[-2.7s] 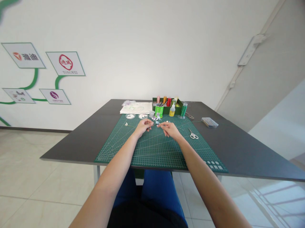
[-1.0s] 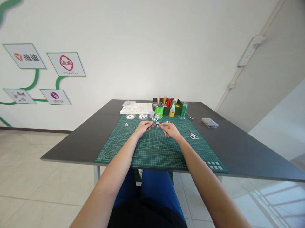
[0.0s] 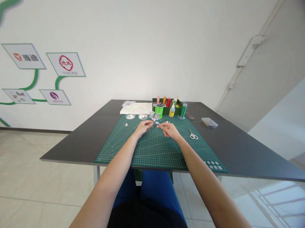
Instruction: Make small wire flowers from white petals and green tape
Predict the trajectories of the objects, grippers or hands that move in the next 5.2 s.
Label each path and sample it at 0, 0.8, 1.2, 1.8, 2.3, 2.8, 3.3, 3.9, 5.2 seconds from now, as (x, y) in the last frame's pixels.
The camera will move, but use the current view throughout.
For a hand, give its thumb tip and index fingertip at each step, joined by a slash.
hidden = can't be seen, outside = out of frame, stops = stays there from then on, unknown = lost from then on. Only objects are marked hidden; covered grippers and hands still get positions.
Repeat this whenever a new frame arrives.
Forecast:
left hand: (155, 124)/(155, 123) (155, 124)/(155, 123) (153, 121)/(152, 120) (153, 120)/(152, 119) (158, 121)/(156, 121) (156, 121)/(153, 119) (153, 119)/(150, 118) (155, 120)/(152, 119) (158, 124)/(158, 124)

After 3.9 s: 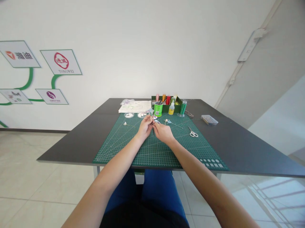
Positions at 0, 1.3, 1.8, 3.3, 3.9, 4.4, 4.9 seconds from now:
wire flower sprig with white petals and green stem: (152, 118) (159, 119) (158, 117) stops
left hand: (154, 118)/(151, 117) (157, 122)/(157, 122) (155, 121)/(156, 120) stops
right hand: (154, 127)/(153, 127) (157, 123)/(157, 124) (159, 122)/(160, 123) (157, 124)/(158, 126) (156, 126)/(157, 129) (162, 123)/(163, 122) (156, 124)/(155, 124)

